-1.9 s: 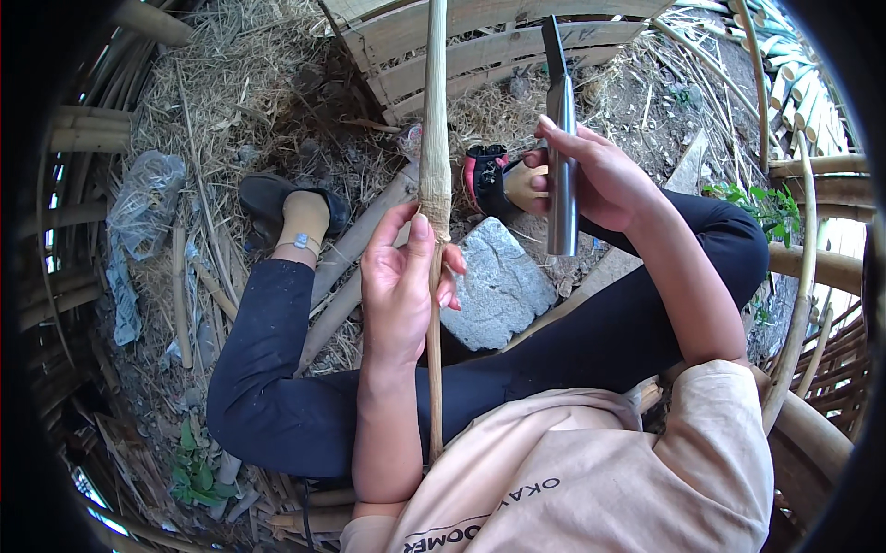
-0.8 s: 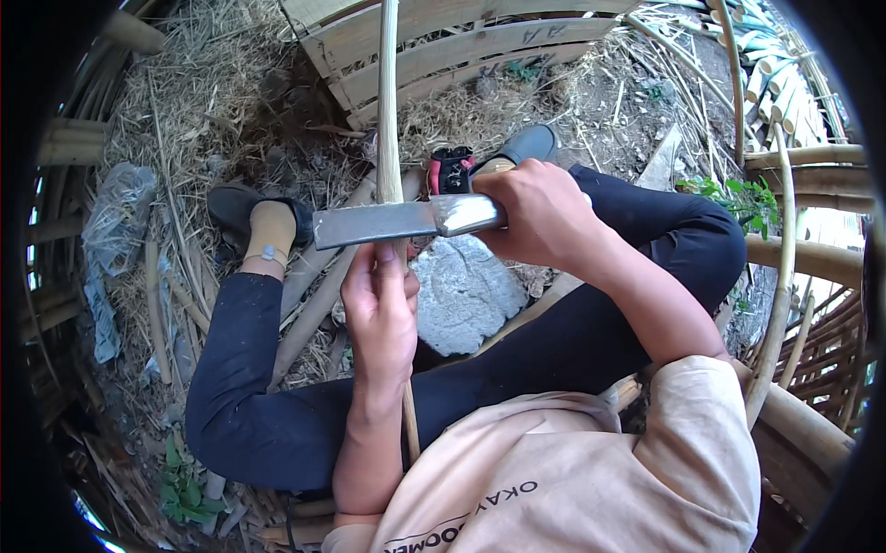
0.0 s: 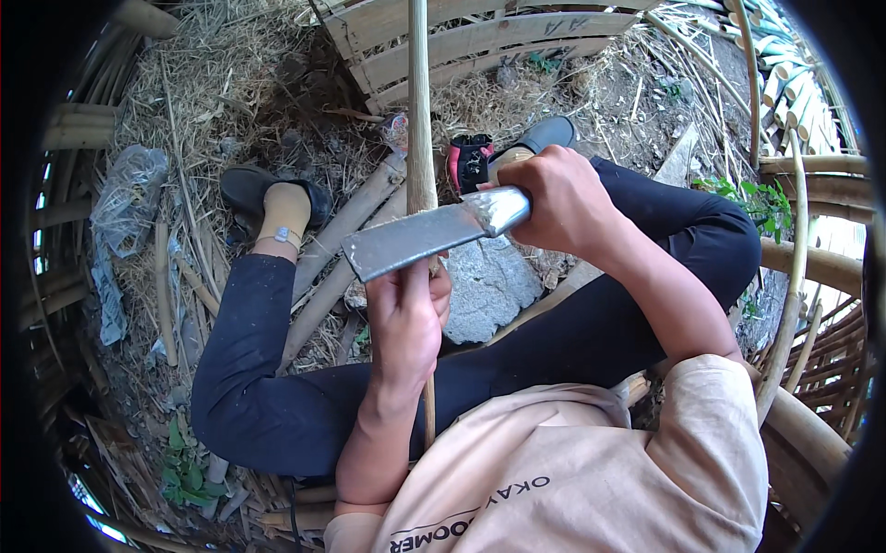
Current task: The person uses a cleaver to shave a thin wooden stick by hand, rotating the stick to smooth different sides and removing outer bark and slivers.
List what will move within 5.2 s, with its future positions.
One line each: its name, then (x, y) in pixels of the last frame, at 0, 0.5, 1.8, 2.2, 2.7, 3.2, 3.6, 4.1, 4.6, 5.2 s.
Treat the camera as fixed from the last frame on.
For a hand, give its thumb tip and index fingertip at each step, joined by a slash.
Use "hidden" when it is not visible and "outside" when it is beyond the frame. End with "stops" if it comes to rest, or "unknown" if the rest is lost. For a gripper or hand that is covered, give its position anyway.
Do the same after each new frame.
metal cleaver: (464, 221) (466, 228) (491, 120) (581, 61) (458, 198) (480, 131) (566, 44) (461, 214) (525, 95) (470, 160)
long thin wooden stick: (422, 200) (415, 208) (443, 223) (460, 222) (422, 223) (436, 223) (445, 219) (438, 197) (440, 218) (414, 224)
left hand: (416, 236)/(443, 251) (412, 257)/(439, 274) (424, 252)/(458, 275) (442, 245)/(473, 266) (407, 234)/(442, 249) (424, 249)/(449, 268) (433, 246)/(458, 267) (427, 246)/(450, 263) (425, 237)/(457, 255) (398, 246)/(433, 264)
right hand: (516, 213)/(515, 199) (490, 197)/(505, 187) (538, 134)/(529, 113) (561, 91)/(571, 94) (520, 202)/(515, 193) (529, 141)/(527, 125) (571, 77)/(570, 62) (513, 201)/(505, 190) (518, 125)/(527, 122) (516, 159)/(506, 145)

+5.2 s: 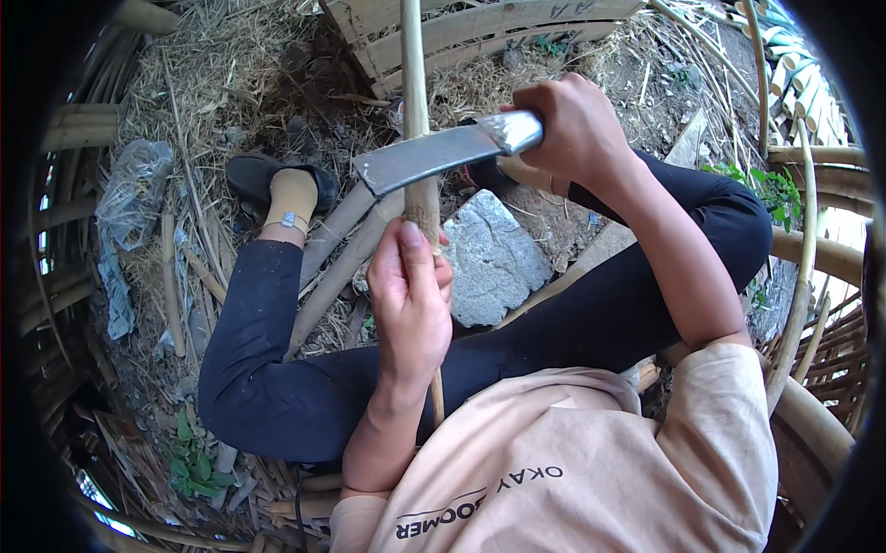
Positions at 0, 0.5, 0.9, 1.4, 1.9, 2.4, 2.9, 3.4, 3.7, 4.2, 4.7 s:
metal cleaver: (478, 140) (535, 68) (476, 173) (570, 29) (468, 206) (468, 198) (585, 25) (474, 189) (555, 33) (482, 177) (617, 27)
long thin wooden stick: (422, 202) (405, 203) (414, 208) (414, 206) (413, 196) (409, 194) (412, 210) (426, 172) (461, 212) (439, 219) (453, 203)
left hand: (405, 224)/(442, 242) (378, 216)/(423, 228) (393, 219)/(441, 231) (398, 225)/(438, 234) (408, 230)/(441, 242) (411, 241)/(442, 249) (392, 225)/(438, 240) (416, 230)/(453, 240) (438, 234)/(475, 259) (419, 231)/(456, 248) (437, 231)/(475, 249)
right hand: (525, 139)/(514, 125) (532, 93)/(549, 95) (519, 179)/(515, 165) (564, 51)/(582, 54) (516, 190)/(500, 173) (504, 164)/(496, 148) (557, 41)/(576, 45) (505, 178)/(491, 152) (545, 58)/(560, 59) (520, 165)/(509, 153) (593, 54)/(603, 57)

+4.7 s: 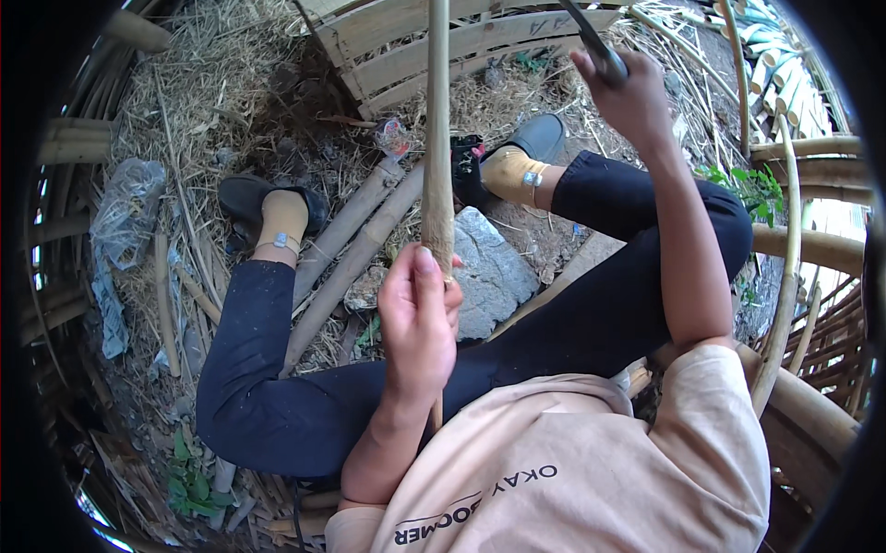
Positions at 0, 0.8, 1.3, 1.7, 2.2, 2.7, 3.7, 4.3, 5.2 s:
metal cleaver: (592, 41) (466, 163) (485, 160) (487, 124) (572, 72) (495, 138) (486, 153) (576, 63) (469, 167)
long thin wooden stick: (438, 221) (425, 226) (433, 224) (441, 217) (437, 218) (456, 224) (442, 227) (456, 214) (432, 213)
left hand: (423, 248)/(460, 265) (427, 255)/(444, 272) (410, 242)/(451, 261) (426, 245)/(457, 267) (414, 241)/(450, 261) (441, 256)/(472, 280) (446, 254)/(449, 267) (458, 249)/(465, 259) (442, 246)/(449, 255)
right hand: (569, 70)/(579, 71) (515, 123)/(515, 111) (522, 161)/(517, 147) (527, 131)/(522, 110) (547, 85)/(567, 95) (530, 141)/(519, 124) (534, 157)/(530, 146) (542, 95)/(580, 116) (510, 181)/(516, 167)

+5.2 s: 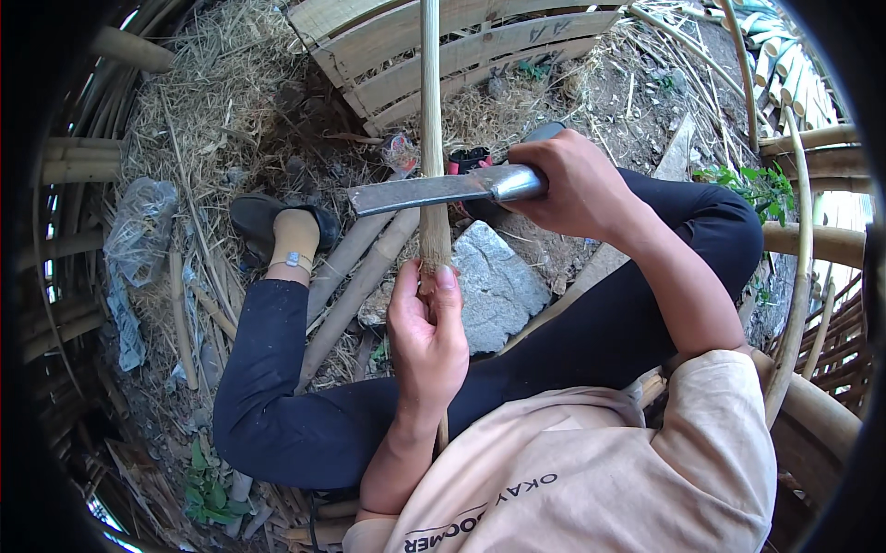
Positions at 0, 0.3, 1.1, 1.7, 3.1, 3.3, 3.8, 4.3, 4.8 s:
metal cleaver: (471, 185) (482, 192) (571, 37) (464, 200) (562, 79) (459, 178) (452, 198) (443, 216) (452, 225)
long thin wooden stick: (435, 235) (446, 247) (442, 236) (432, 246) (423, 229) (430, 234) (423, 236) (415, 238) (424, 214)
left hand: (445, 268)/(454, 275) (453, 282)/(456, 292) (449, 277)/(456, 284) (441, 276)/(441, 279) (435, 265)/(440, 270) (445, 268)/(445, 271) (433, 258)/(443, 271) (424, 245)/(440, 257) (433, 263)/(447, 267)
right hand: (513, 197)/(518, 183) (521, 180)/(512, 165) (581, 70)/(585, 52) (506, 183)/(509, 175) (537, 89)/(552, 93) (512, 173)/(510, 160) (503, 204)/(506, 192) (497, 226)/(501, 213) (508, 207)/(507, 201)

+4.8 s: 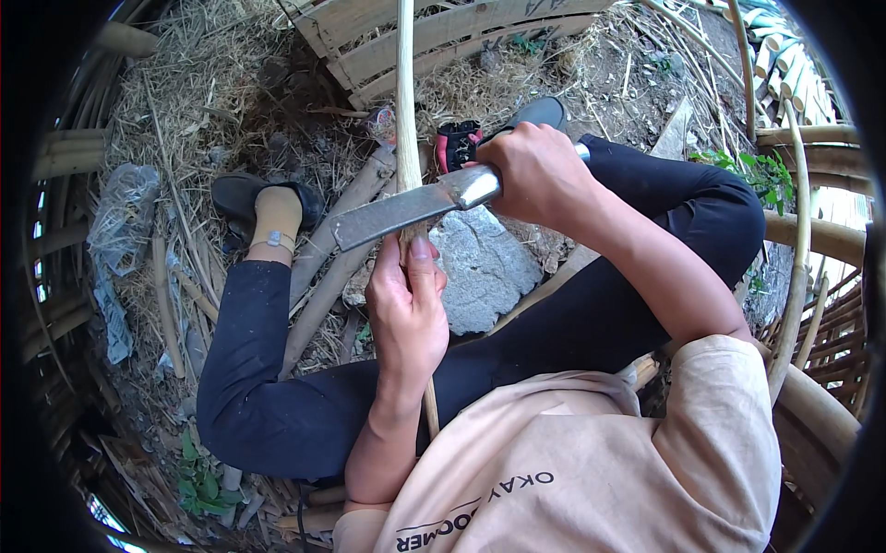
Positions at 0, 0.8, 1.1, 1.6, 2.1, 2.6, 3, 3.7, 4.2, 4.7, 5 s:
metal cleaver: (440, 198) (443, 181) (438, 194) (465, 98) (458, 179) (484, 172) (478, 178) (453, 197) (457, 153) (449, 201) (439, 203)
long thin wooden stick: (410, 185) (396, 217) (405, 229) (408, 215) (415, 217) (427, 221) (401, 229) (421, 234) (408, 223) (412, 236) (408, 243)
left hand: (419, 238)/(435, 242) (402, 232)/(422, 251) (412, 237)/(421, 245) (422, 241)/(426, 256) (428, 233)/(424, 244) (431, 227)/(464, 241) (415, 233)/(434, 236) (429, 241)/(422, 238) (425, 232)/(418, 242) (426, 236)/(420, 226) (422, 245)/(418, 238)
right hand: (501, 180)/(499, 173) (488, 182)/(492, 173) (494, 183)/(489, 172) (512, 111)/(509, 98) (504, 175)/(498, 160) (520, 180)/(507, 158) (513, 188)/(509, 169) (503, 180)/(498, 171) (504, 164)/(503, 155) (496, 199)/(494, 188) (484, 188)/(482, 177)

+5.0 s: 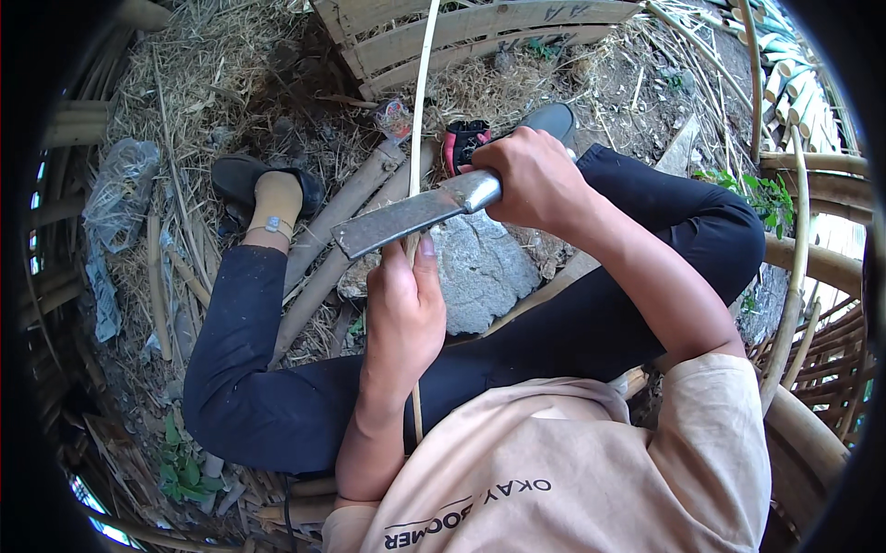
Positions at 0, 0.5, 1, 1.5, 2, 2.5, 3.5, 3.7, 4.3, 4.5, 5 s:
metal cleaver: (446, 200) (510, 74) (460, 155) (442, 188) (441, 201) (480, 116) (496, 129) (500, 96) (562, 44) (573, 49) (463, 174)
long thin wooden stick: (413, 239) (443, 236) (417, 229) (401, 217) (415, 235) (427, 234) (441, 233) (438, 225) (421, 210) (394, 203) (428, 219)
left hand: (427, 242)/(423, 234) (457, 250)/(448, 262) (430, 231)/(437, 244) (414, 231)/(430, 241) (429, 240)/(434, 247) (440, 260)/(441, 270) (448, 260)/(457, 272) (450, 262)/(459, 273) (424, 254)/(449, 272) (387, 246)/(417, 238) (433, 244)/(446, 234)
right hand: (492, 189)/(491, 178) (533, 100)/(537, 92) (504, 164)/(513, 157) (499, 201)/(500, 182) (497, 187)/(493, 176) (525, 128)/(516, 107) (527, 131)/(520, 117) (537, 105)/(530, 85) (573, 73)/(576, 65) (571, 74)/(577, 70) (515, 173)/(503, 159)

